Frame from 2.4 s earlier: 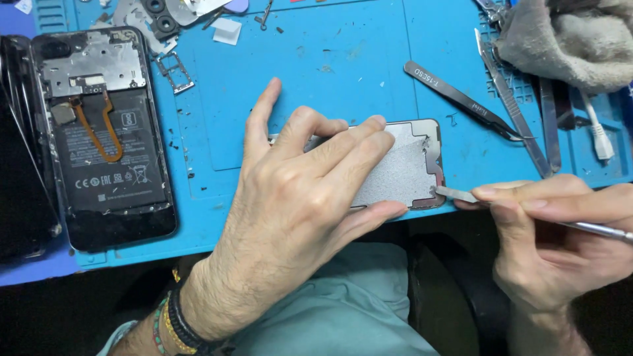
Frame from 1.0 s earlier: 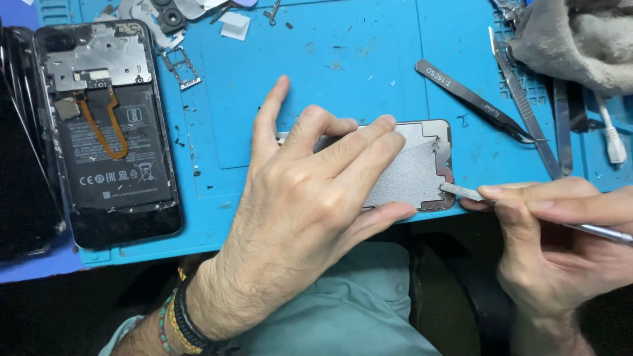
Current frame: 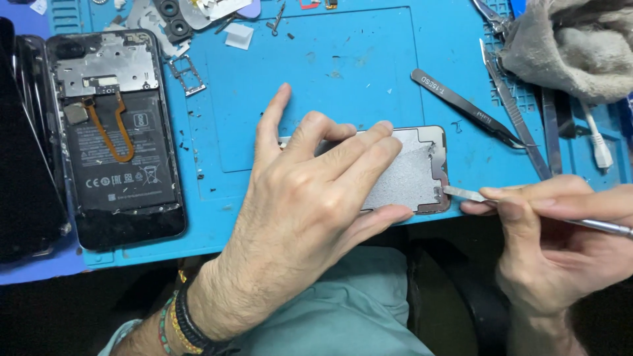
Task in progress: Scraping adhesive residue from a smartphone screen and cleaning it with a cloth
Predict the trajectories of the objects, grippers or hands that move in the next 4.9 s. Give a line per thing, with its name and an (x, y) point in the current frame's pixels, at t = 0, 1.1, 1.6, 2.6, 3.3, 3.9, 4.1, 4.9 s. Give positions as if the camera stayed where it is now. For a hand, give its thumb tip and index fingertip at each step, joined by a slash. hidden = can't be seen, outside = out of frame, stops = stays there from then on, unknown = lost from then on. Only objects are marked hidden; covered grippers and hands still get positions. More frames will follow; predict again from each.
right hand: (506, 181)/(495, 188) (493, 178)/(486, 186) (500, 178)/(493, 185) (498, 177)/(494, 182) (497, 175)/(491, 184) (483, 183)/(528, 197) (483, 187)/(531, 199) (497, 174)/(516, 208)

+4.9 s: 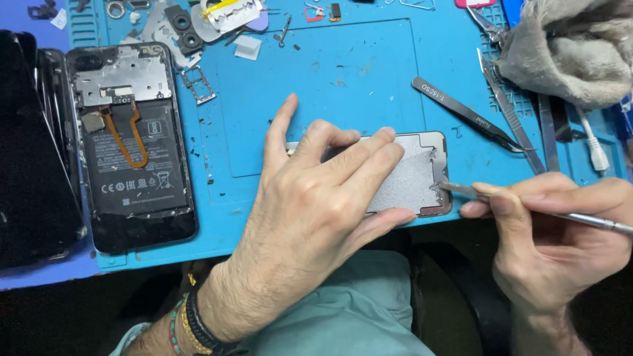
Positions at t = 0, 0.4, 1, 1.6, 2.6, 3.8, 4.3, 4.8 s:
right hand: (496, 176)/(515, 209) (486, 184)/(532, 199) (496, 177)/(529, 202) (479, 196)/(529, 202) (490, 193)/(535, 197) (496, 192)/(535, 200) (499, 189)/(539, 198) (501, 191)/(543, 199)

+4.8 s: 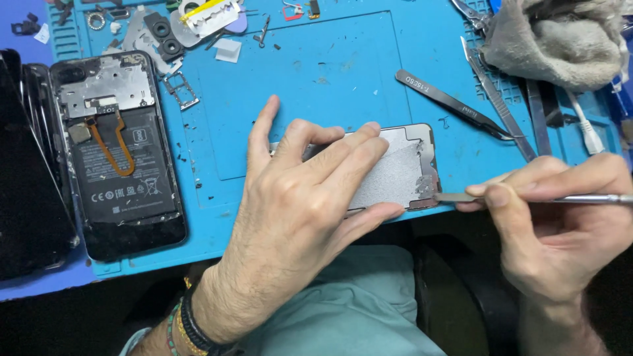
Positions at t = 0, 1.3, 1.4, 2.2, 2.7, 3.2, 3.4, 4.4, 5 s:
metal scraper with flat blade: (540, 199) (530, 199) (540, 199) (528, 203) (521, 204) (525, 201) (525, 203) (524, 203) (513, 206)
left hand: (405, 211)/(383, 139) (405, 209)/(383, 139) (403, 211)/(381, 142) (402, 213)/(382, 140) (403, 212)/(381, 140) (403, 215)/(382, 140) (405, 213)/(383, 141) (382, 211)/(378, 143) (370, 211)/(377, 159)
right hand: (490, 180)/(532, 186) (478, 187)/(522, 188) (490, 180)/(531, 188) (467, 191)/(502, 197) (465, 192)/(504, 195) (470, 187)/(518, 191) (472, 189)/(513, 195) (470, 186)/(512, 195) (458, 191)/(497, 201)

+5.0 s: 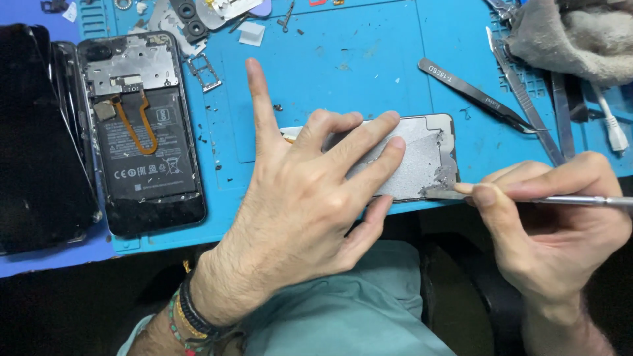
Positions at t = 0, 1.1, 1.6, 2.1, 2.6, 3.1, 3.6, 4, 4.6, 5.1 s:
metal scraper with flat blade: (534, 199) (525, 201) (528, 201) (524, 201) (531, 200) (536, 191) (524, 196) stops
left hand: (390, 197)/(400, 145) (389, 196)/(392, 142) (392, 198)/(396, 141) (390, 198)/(394, 142) (393, 198)/(397, 143) (377, 184)/(351, 143) (362, 193)/(353, 143) (355, 198)/(361, 142) stops
right hand: (478, 183)/(518, 193) (475, 183)/(511, 193) (477, 184)/(518, 195) (471, 186)/(509, 196) (478, 185)/(519, 196) (484, 175)/(511, 193) (503, 183)/(534, 187) (483, 183)/(517, 189) (484, 182)/(513, 192) (488, 177)/(508, 194)

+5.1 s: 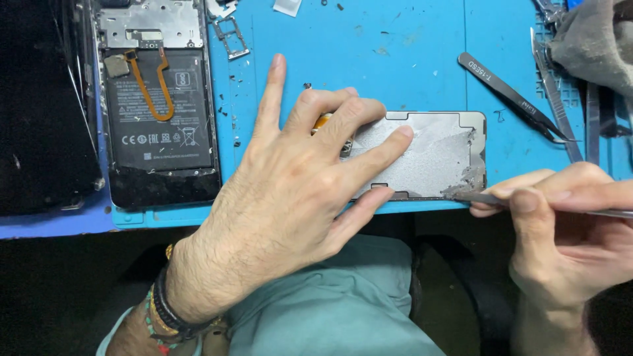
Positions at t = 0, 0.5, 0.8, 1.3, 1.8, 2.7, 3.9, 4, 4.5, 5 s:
metal scraper with flat blade: (557, 207) (551, 209) (553, 210) (552, 209) (545, 212) (553, 212) (559, 206) (568, 205) (565, 203) (579, 201)
right hand: (524, 184)/(542, 203) (511, 180)/(514, 210) (518, 184)/(535, 209) (508, 178)/(501, 206) (498, 179)/(494, 212) (513, 184)/(512, 210) (505, 176)/(505, 199) (516, 180)/(546, 203) (507, 179)/(530, 195) (549, 173)/(557, 192)

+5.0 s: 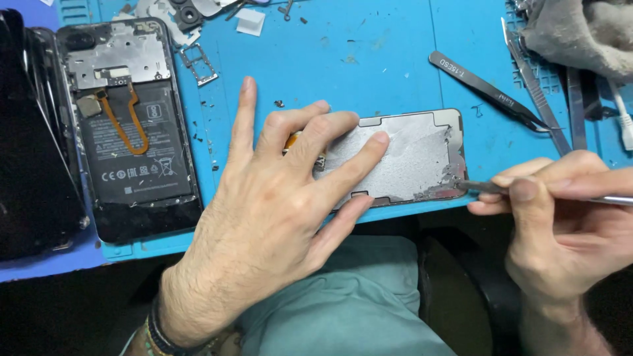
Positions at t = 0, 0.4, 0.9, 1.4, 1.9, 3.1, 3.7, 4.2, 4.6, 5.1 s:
metal scraper with flat blade: (558, 195) (547, 200) (545, 200) (550, 199) (552, 198) (561, 151) (545, 161) (545, 170) stops
right hand: (526, 168)/(536, 187) (492, 166)/(491, 191) (494, 172)/(533, 186) (499, 173)/(548, 187) (502, 170)/(551, 181) (532, 131)/(572, 132) (508, 140)/(527, 155) (505, 144)/(493, 161) (494, 148)/(491, 178) (496, 151)/(501, 175)

